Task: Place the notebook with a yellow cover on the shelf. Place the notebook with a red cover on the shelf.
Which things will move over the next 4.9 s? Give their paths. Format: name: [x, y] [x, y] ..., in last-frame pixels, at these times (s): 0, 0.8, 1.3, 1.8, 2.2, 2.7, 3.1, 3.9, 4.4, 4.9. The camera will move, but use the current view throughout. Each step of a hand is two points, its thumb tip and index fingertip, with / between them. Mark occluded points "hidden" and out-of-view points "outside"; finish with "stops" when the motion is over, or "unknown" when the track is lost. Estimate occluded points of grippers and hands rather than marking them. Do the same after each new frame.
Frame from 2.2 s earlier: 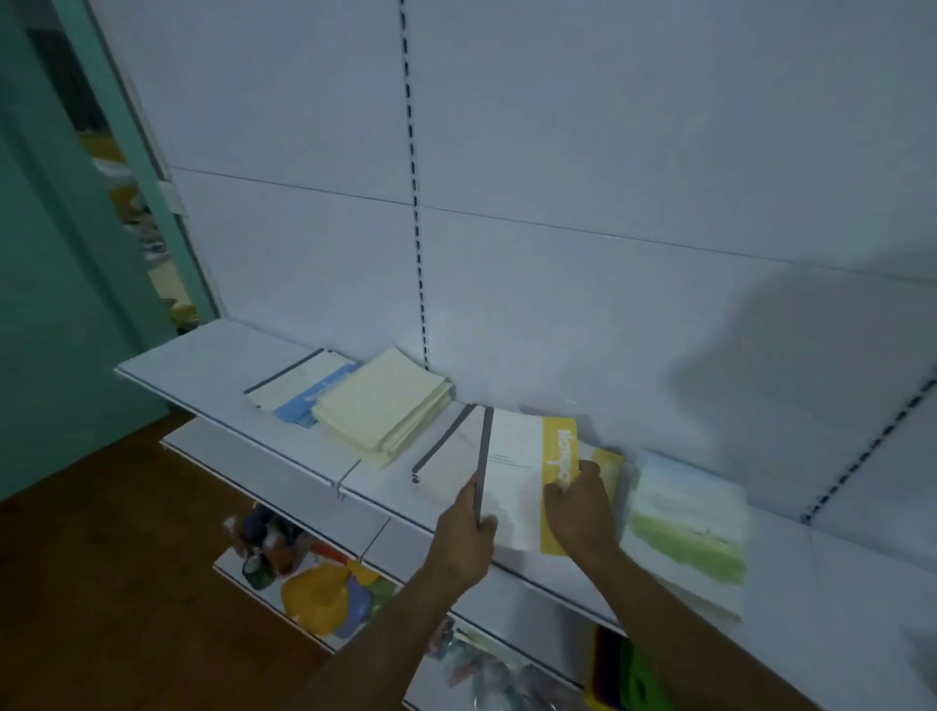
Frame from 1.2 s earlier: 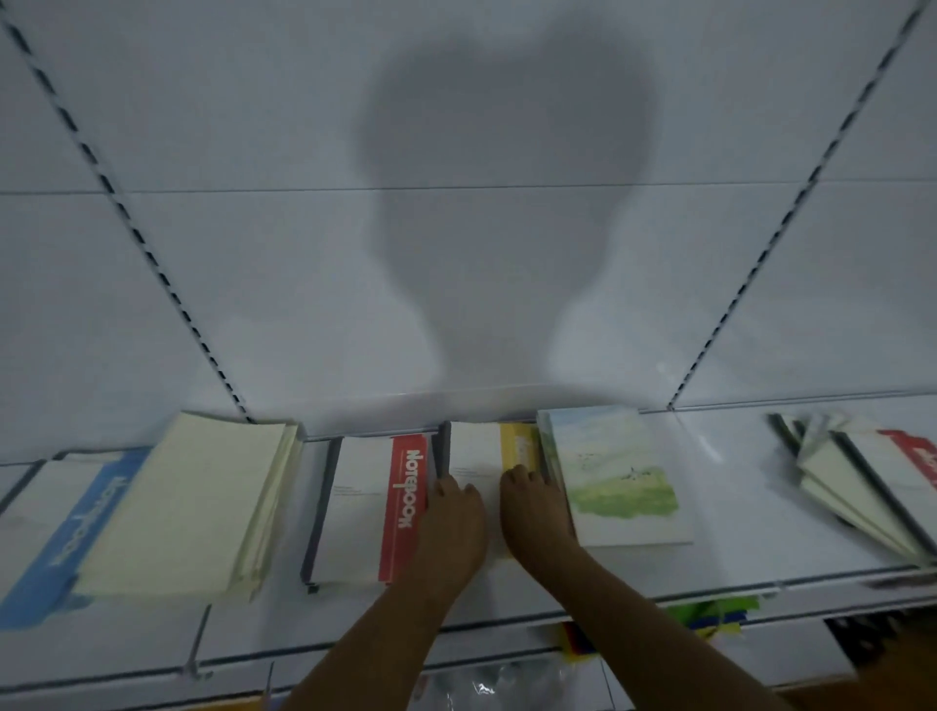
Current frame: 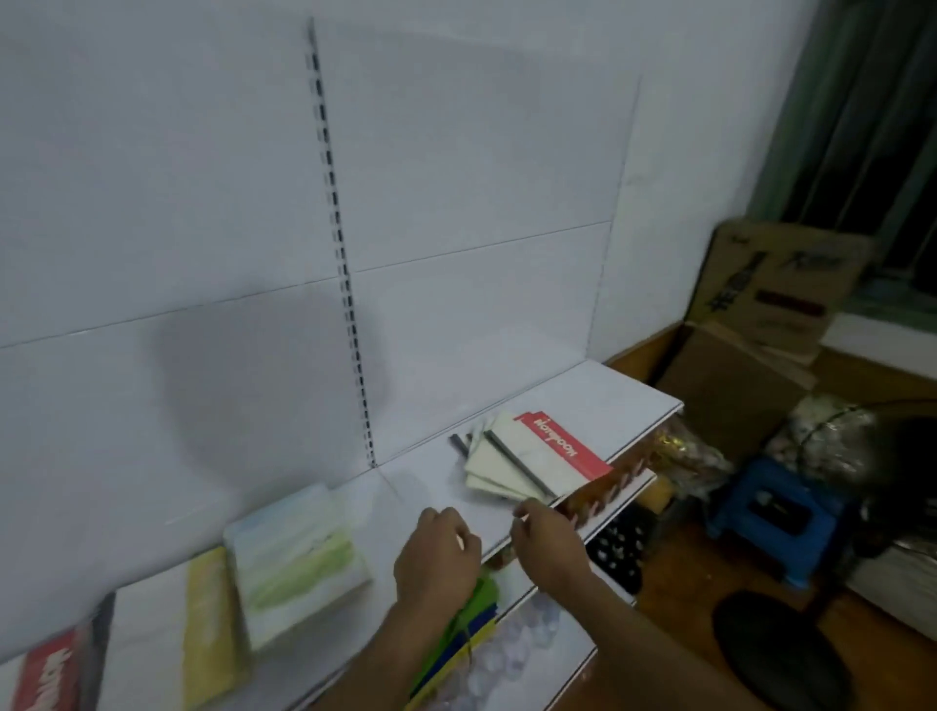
white notebook with red stripe: [546, 452] [546, 452] [551, 456] [556, 443] [456, 477] outside hidden outside outside outside
left hand: [470, 526]/[465, 536] [622, 432]/[615, 437] [531, 433]/[499, 427] [556, 432]/[536, 430] [475, 476]/[423, 471] outside unknown
right hand: [515, 515]/[514, 520] [686, 438]/[685, 448] [586, 412]/[587, 413] [576, 424]/[585, 424] [479, 448]/[478, 443] outside unknown

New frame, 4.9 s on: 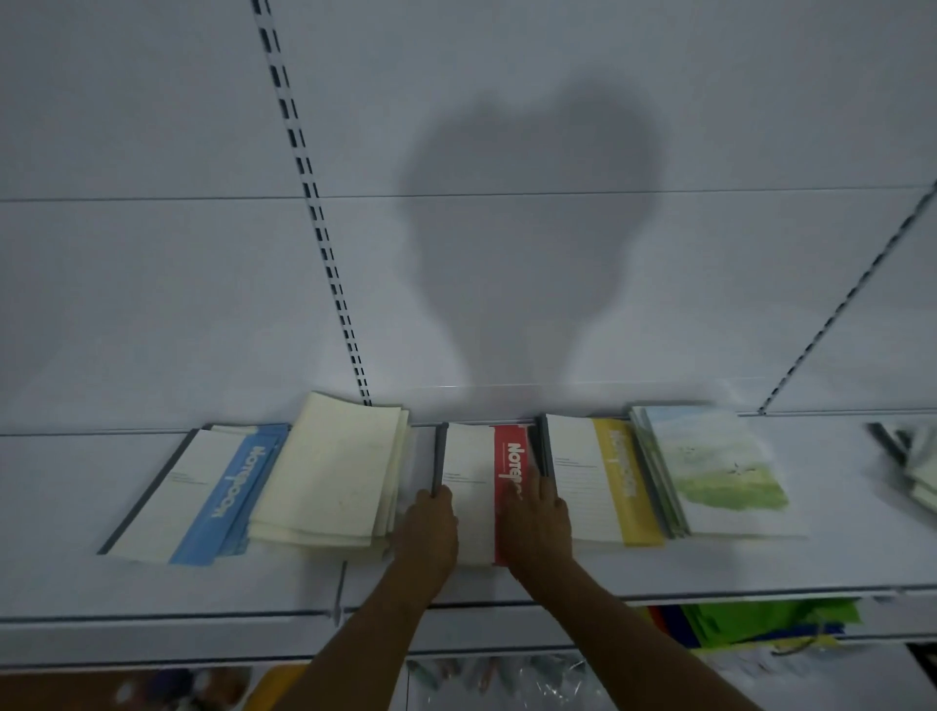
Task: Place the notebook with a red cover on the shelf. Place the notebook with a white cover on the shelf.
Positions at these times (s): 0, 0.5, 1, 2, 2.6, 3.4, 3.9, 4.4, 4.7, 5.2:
plain cream-white notebook: [924, 466] [924, 466] [924, 466] [924, 466] [924, 466] outside outside [806, 471] [655, 601] outside
left hand: [452, 506]/[449, 494] [464, 504]/[447, 495] [817, 599]/[794, 592] outside outside outside outside outside/[900, 509] outside/[752, 694] outside
right hand: [489, 522]/[510, 474] [496, 528]/[513, 481] [930, 675]/outside outside outside outside outside outside/[922, 439] [792, 606]/[744, 530] outside

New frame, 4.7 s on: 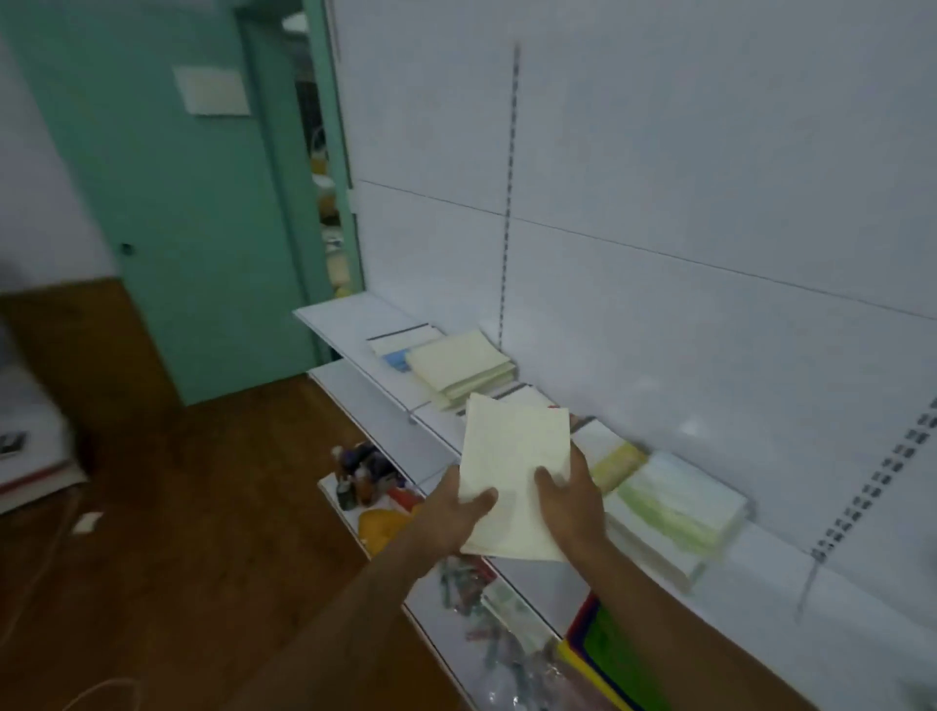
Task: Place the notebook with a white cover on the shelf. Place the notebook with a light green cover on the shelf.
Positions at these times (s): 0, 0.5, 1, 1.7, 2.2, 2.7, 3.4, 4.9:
plain cream-white notebook: [514, 476] [313, 453] [277, 389] [387, 321] [457, 361] [458, 373] [444, 366] hidden
left hand: [503, 484]/[483, 468] [285, 462]/[272, 451] [260, 387]/[244, 383] [361, 311]/[361, 306] [430, 338]/[431, 331] [431, 350]/[431, 344] [456, 320]/[451, 311] outside
right hand: [540, 466]/[563, 440] [329, 435]/[350, 412] [290, 369]/[302, 355] [395, 310]/[412, 300] [450, 349]/[476, 348] [451, 362]/[485, 370] [471, 364]/[480, 378] unknown

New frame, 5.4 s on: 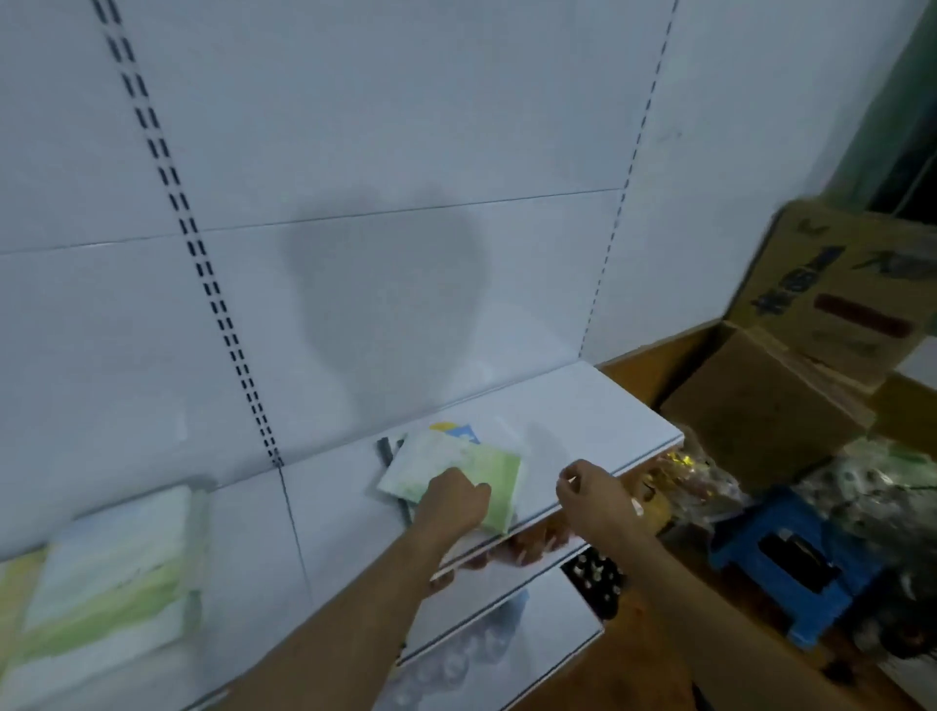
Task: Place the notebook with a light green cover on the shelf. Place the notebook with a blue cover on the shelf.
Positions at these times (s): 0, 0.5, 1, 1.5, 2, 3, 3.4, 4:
light green illustrated notebook: [451, 472] [456, 477] [465, 475] [245, 519] [83, 575] [116, 574] stops
white notebook with blue stripe: [463, 435] [463, 435] [463, 435] [463, 435] [463, 435] [458, 475] [483, 487] [479, 475]
left hand: [483, 485]/[467, 495] [481, 501]/[477, 505] [477, 485]/[468, 488] [224, 558]/[189, 564] [12, 620]/outside [461, 485]/[435, 487] [502, 489]/[462, 479] [466, 490]/[445, 487]
right hand: [561, 478]/[562, 480] [487, 460]/[494, 453] [485, 443]/[498, 455] [289, 493]/[307, 508] [126, 564]/[164, 536] [481, 466]/[494, 463] [506, 472]/[514, 477] [497, 452]/[510, 455]

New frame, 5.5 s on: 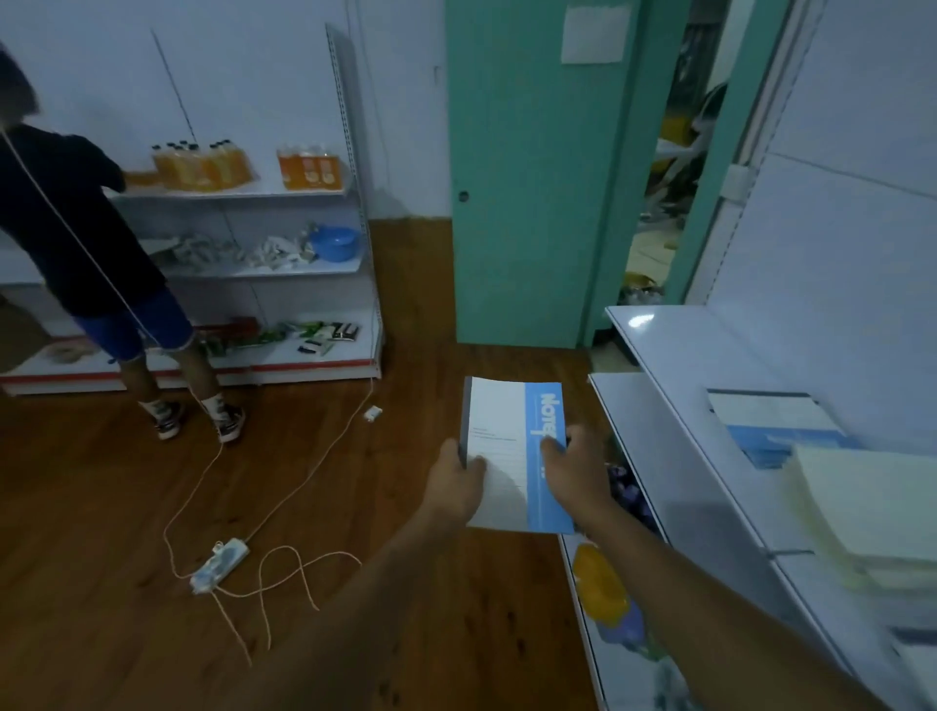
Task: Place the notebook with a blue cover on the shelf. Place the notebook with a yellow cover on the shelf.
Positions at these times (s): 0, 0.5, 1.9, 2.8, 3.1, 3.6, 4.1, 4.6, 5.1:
white notebook with blue stripe: [515, 454] [482, 341] [764, 409] [761, 405] [756, 415] stops
left hand: [481, 452]/[474, 448] [460, 343]/[454, 339] [739, 395]/[748, 380] [726, 401]/[758, 387] [814, 390]/[826, 396] outside unknown
right hand: [543, 435]/[551, 442] [501, 327]/[508, 335] [794, 418]/[824, 419] [763, 410]/[783, 416] [798, 388]/[820, 397] outside unknown

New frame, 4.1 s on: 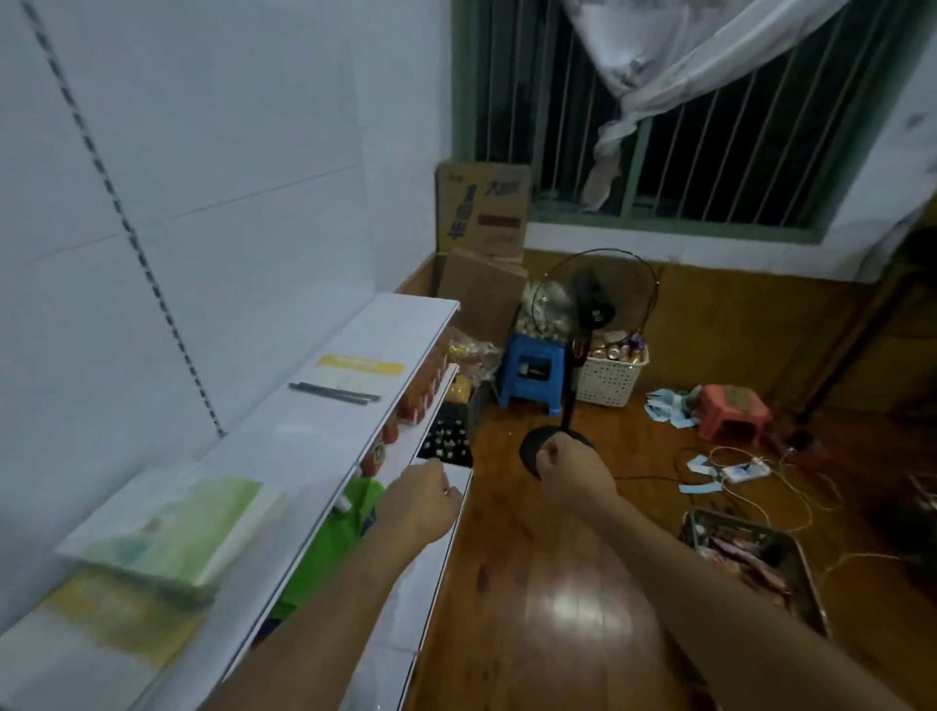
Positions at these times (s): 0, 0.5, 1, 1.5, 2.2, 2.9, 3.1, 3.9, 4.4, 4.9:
white notebook with yellow stripe: [347, 377] [347, 377] [347, 377] [357, 374] [348, 401] [252, 483] [234, 623] hidden outside [33, 673]
left hand: [454, 482]/[444, 487] [532, 355]/[525, 360] [499, 313]/[495, 316] [379, 353]/[356, 358] [373, 378]/[349, 394] [335, 438]/[324, 446] [360, 560]/[336, 581] unknown
right hand: [542, 447]/[543, 458] [583, 340]/[583, 348] [529, 299]/[532, 307] [415, 327]/[413, 333] [379, 360]/[378, 356] [308, 408]/[293, 418] [295, 500]/[290, 511] unknown

